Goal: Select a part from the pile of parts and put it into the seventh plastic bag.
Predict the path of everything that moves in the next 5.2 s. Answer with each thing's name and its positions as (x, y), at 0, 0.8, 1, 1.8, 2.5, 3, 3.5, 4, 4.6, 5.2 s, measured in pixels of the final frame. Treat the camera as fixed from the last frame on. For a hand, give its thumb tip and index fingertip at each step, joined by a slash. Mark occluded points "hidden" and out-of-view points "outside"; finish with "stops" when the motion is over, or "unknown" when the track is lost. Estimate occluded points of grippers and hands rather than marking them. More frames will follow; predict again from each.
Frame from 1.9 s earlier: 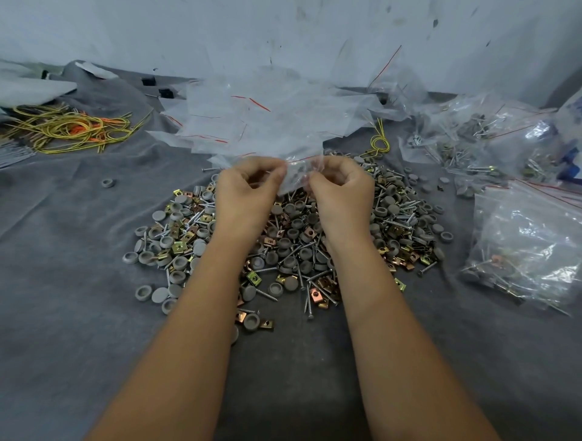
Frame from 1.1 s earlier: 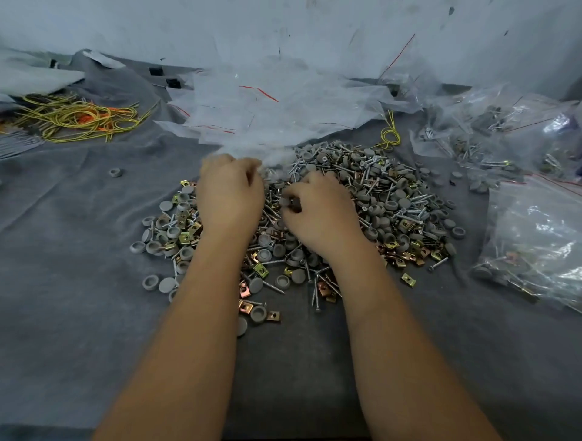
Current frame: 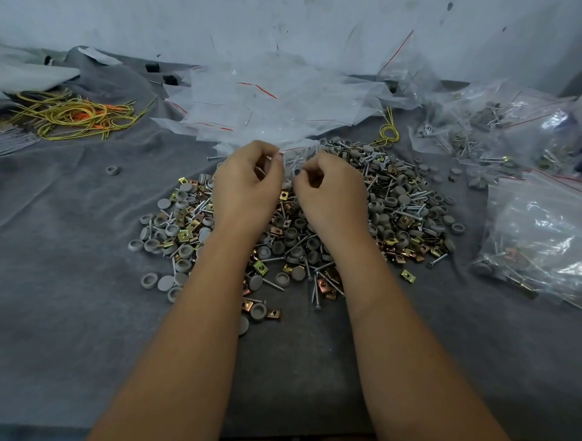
small clear zip bag: (291, 157) (276, 152) (265, 151) (283, 161) (287, 161) (294, 158) (293, 161) (277, 154) (286, 162) (288, 163)
left hand: (278, 152)/(282, 157) (256, 146)/(262, 136) (242, 142)/(248, 132) (267, 162)/(276, 157) (271, 166)/(276, 155) (292, 164)/(301, 156) (280, 162)/(295, 150) (252, 149)/(265, 134) (272, 169)/(280, 163) (278, 166)/(283, 169)
right hand: (302, 171)/(301, 178) (314, 150)/(309, 139) (317, 166)/(308, 161) (287, 201)/(295, 191) (310, 172)/(305, 165) (296, 167)/(293, 164) (301, 164)/(298, 157) (324, 158)/(319, 145) (293, 197)/(290, 198) (305, 170)/(302, 167)

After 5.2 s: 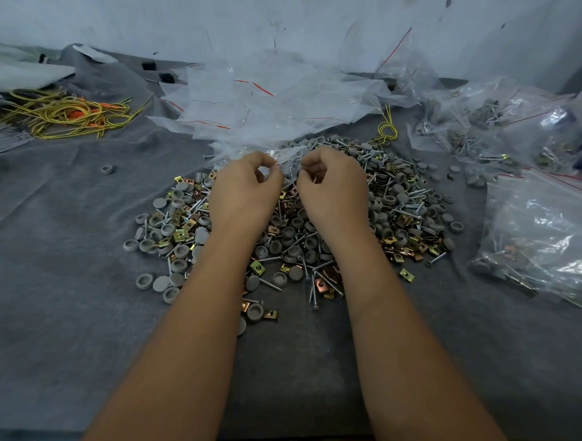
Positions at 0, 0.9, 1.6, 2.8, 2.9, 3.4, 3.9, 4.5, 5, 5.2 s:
small clear zip bag: (285, 161) (296, 152) (280, 158) (282, 154) (286, 155) (290, 153) (270, 148) (269, 158) stops
left hand: (275, 164)/(280, 167) (286, 153)/(295, 148) (261, 152)/(270, 147) (274, 159)/(283, 159) (281, 159)/(291, 159) (278, 156)/(291, 155) (246, 140)/(256, 134) (252, 157)/(265, 162) (254, 157)/(264, 165) (256, 156)/(264, 167)
right hand: (303, 169)/(299, 165) (292, 163)/(290, 160) (300, 192)/(298, 189) (290, 161)/(292, 155) (293, 165)/(293, 160) (292, 170)/(285, 162) (311, 151)/(304, 134) (299, 194)/(281, 186) (290, 218)/(278, 214) (290, 211)/(274, 209)

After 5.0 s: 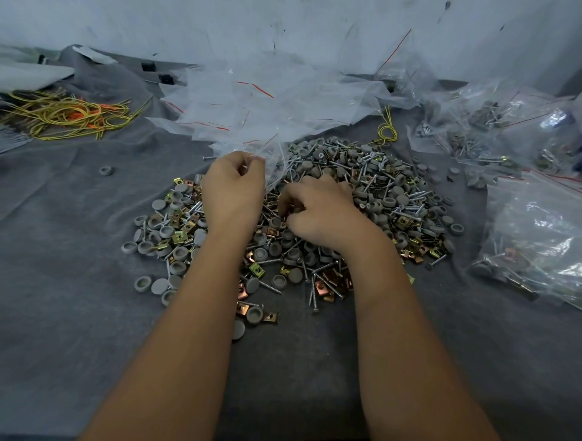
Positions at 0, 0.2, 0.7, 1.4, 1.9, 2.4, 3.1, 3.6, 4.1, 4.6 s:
small clear zip bag: (270, 157) (271, 158) (272, 159) (287, 157) (288, 164) (285, 160) (264, 157) (269, 158) stops
left hand: (254, 158)/(264, 166) (255, 158)/(263, 169) (259, 163)/(266, 173) (284, 165)/(297, 159) (274, 155)/(289, 152) (271, 157)/(278, 150) (243, 155)/(256, 153) (250, 158)/(264, 160) stops
right hand: (290, 219)/(278, 216) (290, 213)/(273, 211) (305, 183)/(289, 169) (294, 175)/(285, 170) (303, 171)/(290, 170) (290, 183)/(272, 186) (287, 190)/(278, 181) (280, 205)/(279, 197) (296, 209)/(276, 206) (284, 217)/(274, 216)

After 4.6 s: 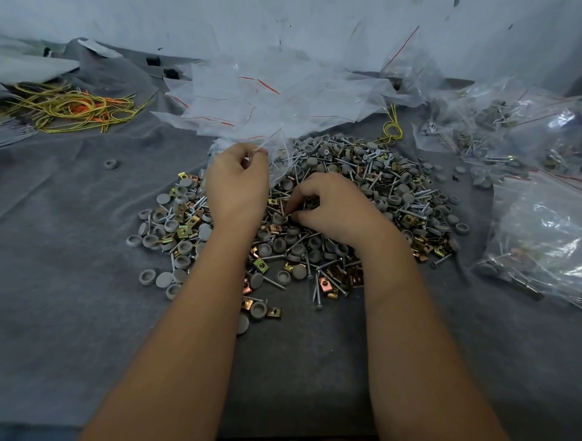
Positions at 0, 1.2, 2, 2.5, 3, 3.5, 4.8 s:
small clear zip bag: (275, 155) (285, 157) (290, 164) (295, 155) (265, 141) (279, 156) (283, 157)
left hand: (258, 153)/(270, 155) (266, 154)/(276, 156) (273, 146)/(289, 144) (273, 146)/(289, 145) (236, 130)/(246, 122) (268, 151)/(280, 153) (273, 153)/(284, 158)
right hand: (289, 213)/(279, 212) (305, 162)/(305, 160) (295, 161)/(292, 152) (293, 180)/(272, 190) (322, 165)/(314, 135) (295, 196)/(287, 188) (303, 164)/(301, 153)

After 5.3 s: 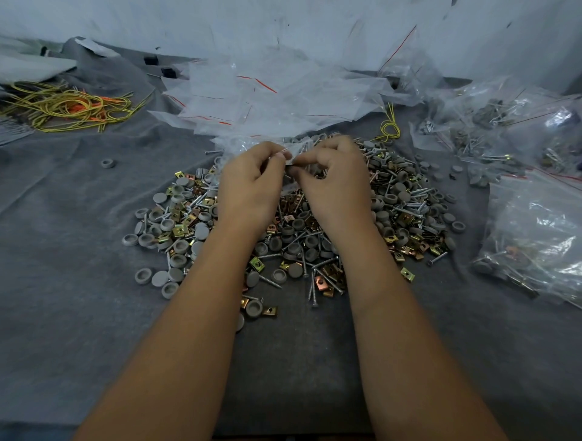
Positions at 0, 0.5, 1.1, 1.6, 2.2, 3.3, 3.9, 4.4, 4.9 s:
small clear zip bag: (286, 156) (281, 154) (279, 155) (281, 156) (279, 154) (280, 154) (267, 147) stops
left hand: (278, 154)/(293, 156) (261, 151)/(276, 156) (262, 154)/(276, 160) (264, 155)/(277, 161) (264, 154)/(276, 160) (262, 150)/(275, 156) (246, 149)/(262, 148) (249, 148)/(263, 150) (251, 149)/(264, 154)
right hand: (292, 166)/(292, 159) (326, 170)/(302, 167) (281, 218)/(281, 214) (286, 205)/(285, 202) (302, 165)/(303, 159) (307, 156)/(298, 147) (284, 189)/(274, 173) (273, 208)/(272, 194) (279, 203)/(274, 196)

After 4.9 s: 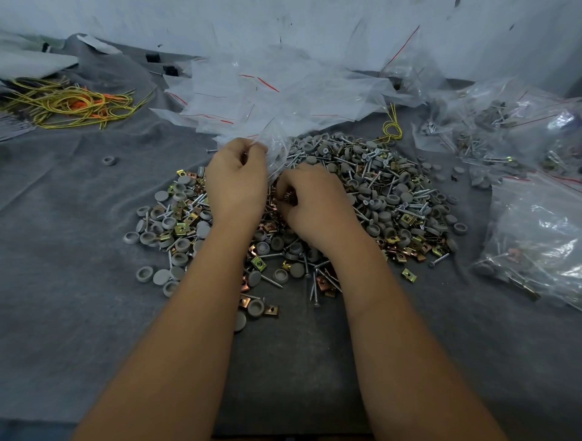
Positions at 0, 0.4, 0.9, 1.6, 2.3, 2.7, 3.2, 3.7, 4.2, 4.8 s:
brass clip nut: hidden (290, 172) (295, 158) hidden hidden hidden hidden hidden hidden hidden
brass clip nut: hidden hidden hidden hidden hidden (281, 197) (305, 163) (303, 159) (311, 160) hidden
left hand: (254, 148)/(267, 153) (256, 148)/(269, 152) (273, 151)/(284, 157) (261, 148)/(274, 153) (255, 149)/(270, 152) stops
right hand: (281, 202)/(277, 195) (298, 176)/(290, 168) (298, 164)/(295, 154) (318, 157)/(310, 149) (278, 208)/(274, 194) (280, 195)/(276, 187) (308, 165)/(300, 156) (307, 157)/(300, 159) (310, 166)/(304, 150) (291, 199)/(278, 195)

